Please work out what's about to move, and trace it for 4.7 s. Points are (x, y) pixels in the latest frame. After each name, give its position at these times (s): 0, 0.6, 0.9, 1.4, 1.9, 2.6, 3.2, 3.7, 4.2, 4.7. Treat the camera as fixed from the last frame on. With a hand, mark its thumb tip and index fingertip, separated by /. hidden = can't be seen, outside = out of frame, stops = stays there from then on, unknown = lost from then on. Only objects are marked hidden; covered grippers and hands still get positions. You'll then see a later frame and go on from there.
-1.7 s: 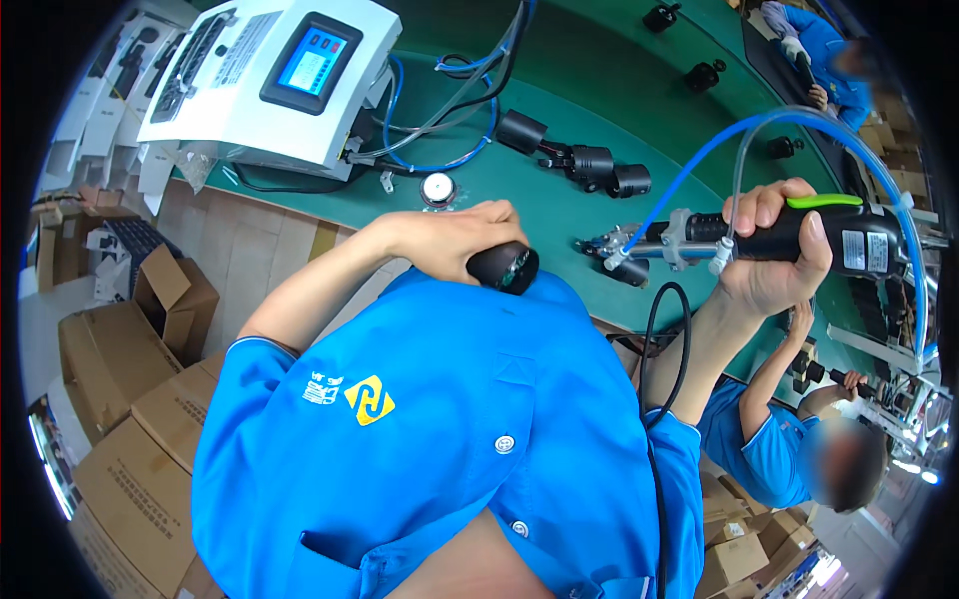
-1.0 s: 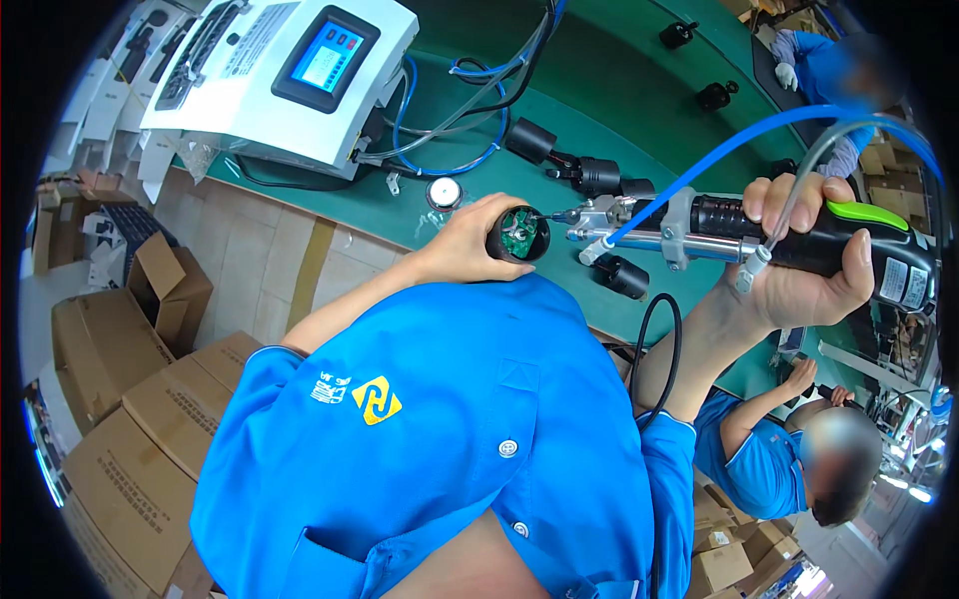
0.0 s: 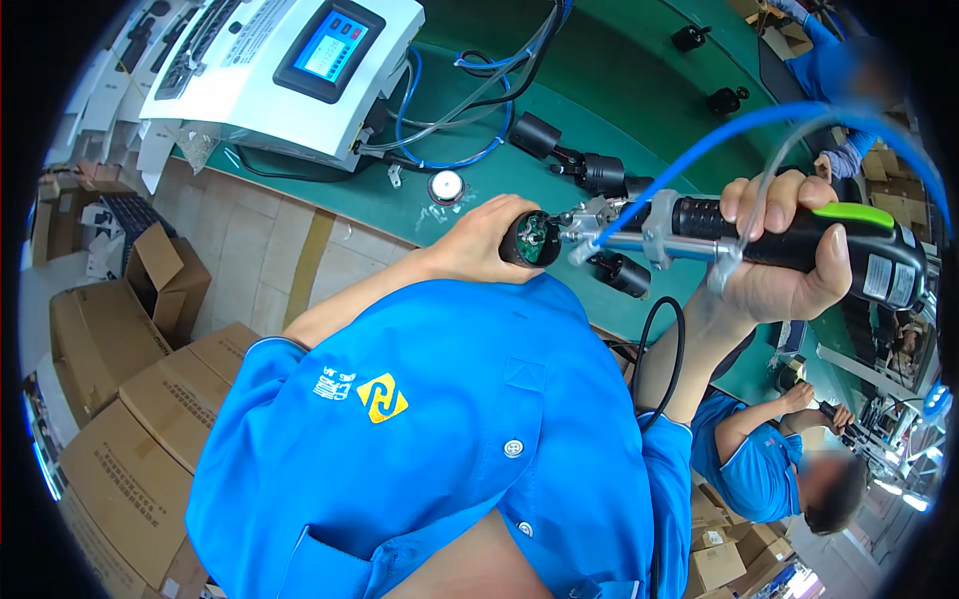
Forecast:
black and green electric screwdriver: (757, 237) (786, 244) (771, 230) (766, 231) (741, 235) (774, 233) (755, 227) (734, 233) (773, 242) (753, 232)
black cylindrical camera housing: (530, 240) (519, 221) (527, 226) (529, 231) (528, 242) (539, 238) (541, 240) (540, 250) (521, 221) (526, 226)
left hand: (534, 275)/(542, 214) (527, 254)/(525, 197) (533, 260)/(536, 199) (533, 264)/(536, 203) (532, 265)/(538, 211) (542, 272)/(552, 212) (543, 273)/(553, 213) (539, 275)/(552, 219) (530, 253)/(527, 198) (533, 259)/(534, 201)
right hand: (846, 246)/(813, 184) (891, 298)/(879, 212) (863, 261)/(836, 183) (859, 261)/(832, 187) (832, 258)/(806, 191) (876, 272)/(851, 190) (860, 260)/(828, 176) (838, 253)/(806, 190) (884, 302)/(870, 209) (849, 261)/(819, 181)

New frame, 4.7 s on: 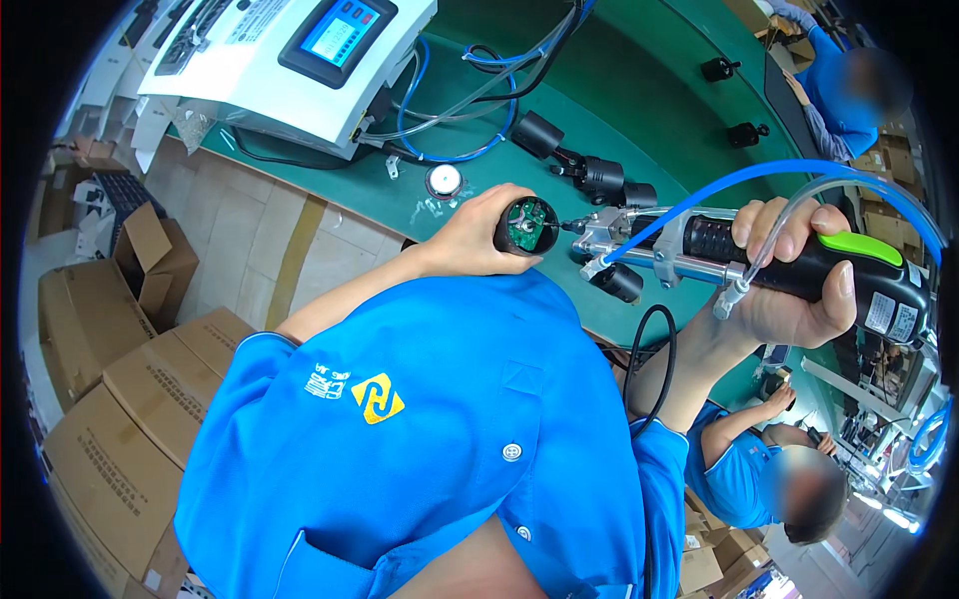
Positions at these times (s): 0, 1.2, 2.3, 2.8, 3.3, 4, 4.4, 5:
black and green electric screwdriver: (760, 252) (755, 274) (742, 275) (785, 302) (792, 343) (764, 351) (761, 334) (792, 333)
black cylindrical camera housing: (526, 226) (537, 227) (537, 228) (551, 213) (638, 107) (678, 70) (694, 91) (694, 91)
black cylindrical camera housing: (599, 178) (599, 178) (599, 178) (599, 178) (599, 178) (599, 178) (614, 182) (585, 229)
left hand: (531, 260)/(535, 202) (540, 257)/(549, 201) (536, 257)/(548, 202) (548, 247)/(549, 195) (614, 121)/(625, 92) (665, 96)/(673, 93) (602, 198)/(611, 157) (561, 258)/(592, 214)
right hand: (850, 287)/(829, 209) (856, 337)/(846, 247) (845, 334)/(829, 238) (862, 344)/(854, 267) (788, 352)/(802, 300) (750, 372)/(756, 318) (756, 374)/(751, 306) (830, 379)/(822, 289)

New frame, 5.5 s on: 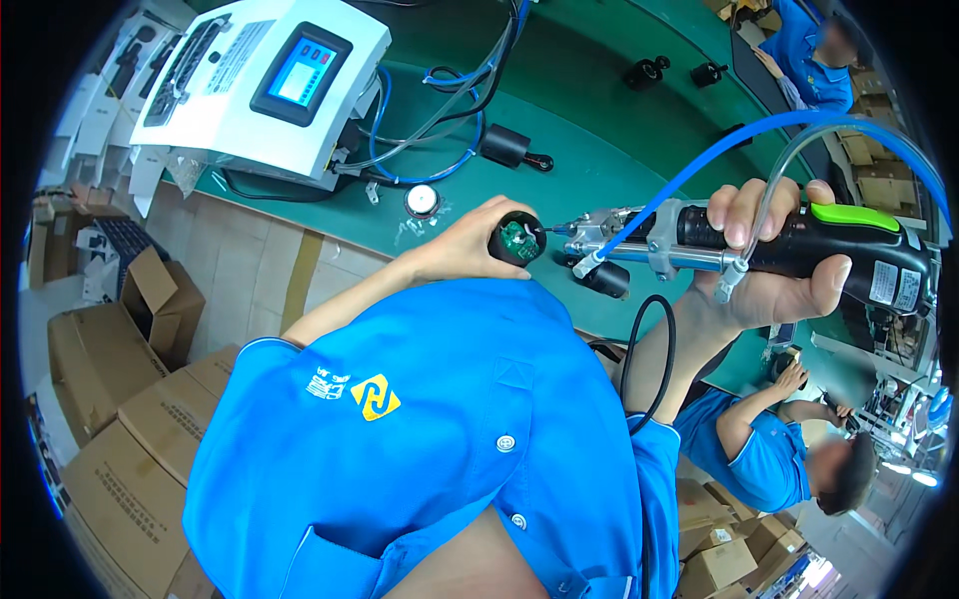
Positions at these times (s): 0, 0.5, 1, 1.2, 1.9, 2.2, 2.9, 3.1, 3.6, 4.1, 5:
black and green electric screwdriver: (749, 240) (737, 245) (716, 232) (715, 236) (698, 230) (755, 248) (718, 232) (704, 236) (746, 242) (711, 228) (735, 245)
black cylindrical camera housing: (517, 240) (476, 241) (508, 252) (512, 256) (511, 261) (498, 239) (506, 248) (505, 248) (508, 242) (513, 252) (496, 234)
left hand: (514, 273)/(534, 217) (469, 285)/(502, 235) (516, 290)/(528, 227) (519, 292)/(531, 229) (516, 297)/(534, 238) (512, 274)/(517, 218) (518, 288)/(525, 223) (515, 287)/(523, 226) (518, 278)/(530, 221) (519, 287)/(534, 226) (511, 268)/(514, 215)
right hand: (852, 286)/(820, 180) (849, 297)/(819, 186) (833, 271)/(795, 171) (829, 267)/(791, 174) (788, 244)/(756, 172) (864, 296)/(846, 177) (825, 273)/(787, 177) (805, 270)/(769, 181) (867, 301)/(847, 179) (824, 266)/(784, 164) (847, 299)/(827, 186)

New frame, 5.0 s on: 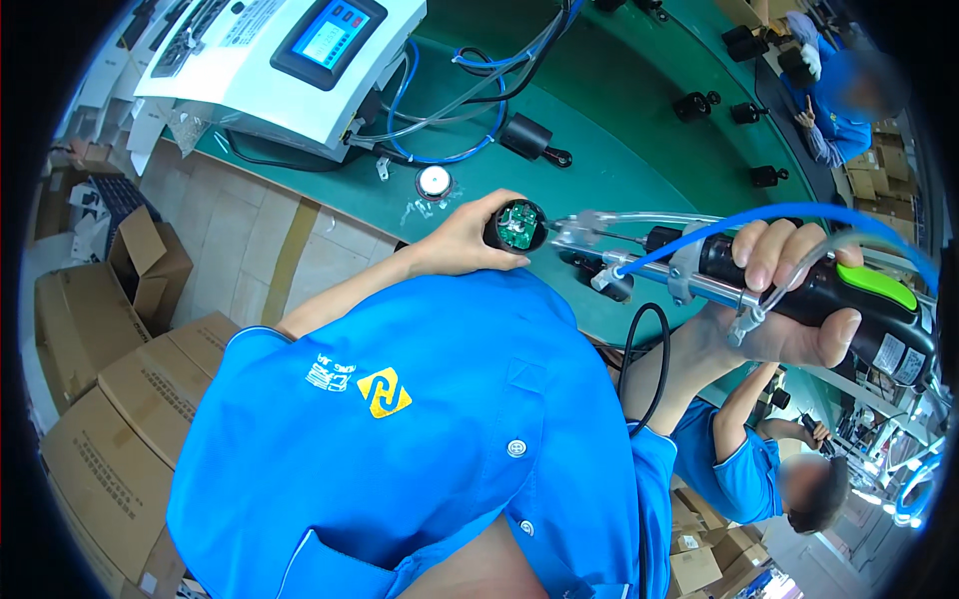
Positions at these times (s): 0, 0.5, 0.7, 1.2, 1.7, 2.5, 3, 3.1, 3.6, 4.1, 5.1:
black and green electric screwdriver: (761, 273) (732, 253) (734, 256) (725, 251) (747, 271) (723, 269) (796, 296) (811, 328) (803, 335) (798, 324) (788, 297)
black cylindrical camera housing: (515, 226) (519, 233) (524, 234) (527, 230) (528, 222) (530, 233) (566, 206) (592, 183) (666, 69) (683, 98) (683, 98)
black cylindrical camera housing: (526, 136) (526, 136) (526, 136) (526, 136) (526, 136) (526, 136) (526, 136) (526, 136) (526, 136) (526, 136) (532, 205)
left hand: (522, 262)/(530, 208) (523, 272)/(536, 213) (524, 271)/(539, 213) (528, 264)/(539, 211) (533, 255)/(541, 199) (533, 266)/(545, 210) (562, 241)/(567, 191) (575, 210)/(582, 165) (655, 88)/(658, 85) (648, 184)/(637, 178) (537, 237)/(545, 182)
right hand: (855, 338)/(854, 234) (826, 299)/(809, 207) (823, 298)/(810, 207) (807, 294)/(796, 203) (844, 334)/(837, 228) (815, 314)/(797, 220) (847, 334)/(845, 251) (860, 359)/(858, 282) (795, 330)/(797, 300) (808, 324)/(801, 287) (854, 334)/(846, 257)

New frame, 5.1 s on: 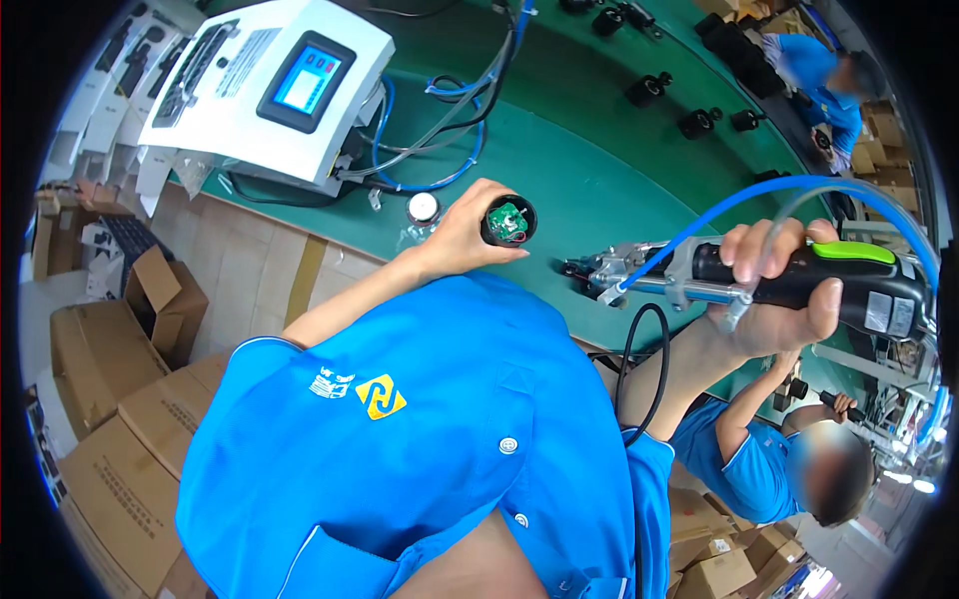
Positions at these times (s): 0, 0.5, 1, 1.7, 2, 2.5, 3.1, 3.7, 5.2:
black and green electric screwdriver: (757, 273) (742, 254) (738, 259) (708, 254) (695, 256) (723, 251) (703, 247) (736, 258) (709, 240)
black cylindrical camera housing: (508, 222) (496, 245) (518, 266) (519, 274) (519, 276) (505, 254) (513, 264) (513, 259) (502, 249)
left hand: (517, 252)/(518, 198) (480, 270)/(521, 219) (513, 307)/(542, 252) (515, 307)/(542, 251) (517, 309)/(545, 254) (505, 289)/(524, 235) (511, 298)/(532, 243) (513, 294)/(535, 240) (503, 286)/(522, 231)
right hand: (838, 299)/(814, 217) (848, 289)/(825, 190) (842, 290)/(818, 198) (819, 278)/(785, 190) (797, 280)/(768, 201) (838, 291)/(818, 182) (804, 271)/(773, 184) (852, 308)/(836, 196) (813, 265)/(779, 175)

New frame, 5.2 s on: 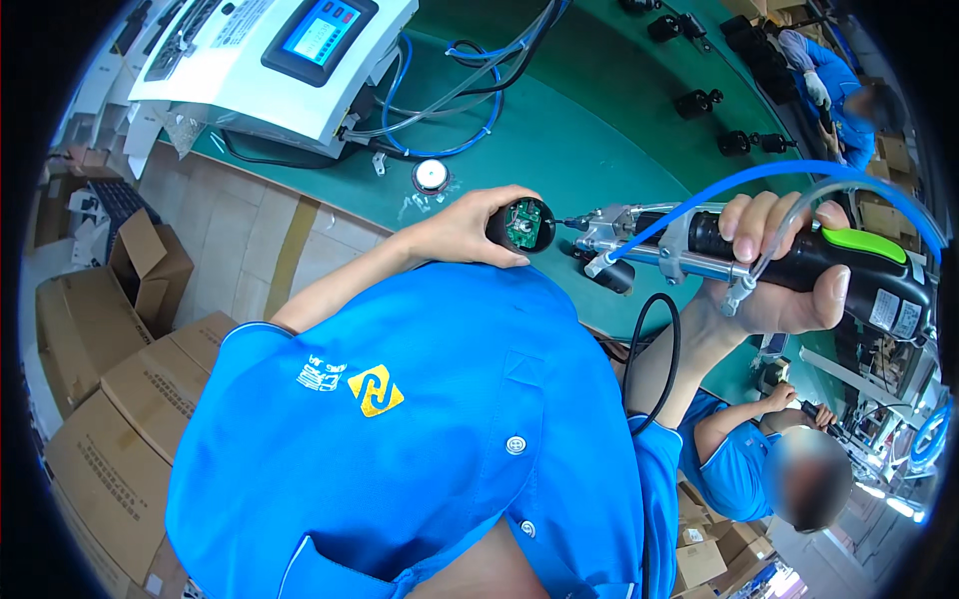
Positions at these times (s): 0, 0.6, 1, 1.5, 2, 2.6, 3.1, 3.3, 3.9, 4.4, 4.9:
black and green electric screwdriver: (757, 252) (729, 243) (756, 268) (732, 263) (806, 288) (820, 341) (835, 363) (828, 358) (800, 350) (815, 340) (830, 330)
black cylindrical camera housing: (521, 225) (529, 230) (526, 217) (531, 227) (542, 194) (617, 68) (668, 69) (676, 80) stops
black cylindrical camera housing: hidden hidden hidden hidden (649, 10) (649, 10) (649, 10) (649, 10) outside hidden hidden
black cylindrical camera housing: (692, 27) (692, 27) (692, 27) (692, 27) (692, 27) (692, 27) (692, 27) (692, 27) (692, 27) (703, 62) (749, 48)
left hand: (521, 264)/(544, 208) (526, 265)/(550, 212) (525, 251)/(546, 201) (529, 261)/(554, 211) (547, 227)/(553, 176) (621, 87)/(634, 85) (662, 90)/(665, 88) (682, 74)/(685, 72) (688, 8)/outside (695, 55)/(702, 54) (766, 54)/(758, 47)
right hand: (847, 293)/(832, 204) (811, 277)/(798, 191) (848, 323)/(843, 229) (825, 305)/(810, 218) (853, 324)/(853, 243) (812, 320)/(818, 314) (831, 341)/(836, 338) (834, 346)/(838, 341) (839, 366)/(837, 366) (844, 376)/(838, 379) (836, 324)/(839, 308)

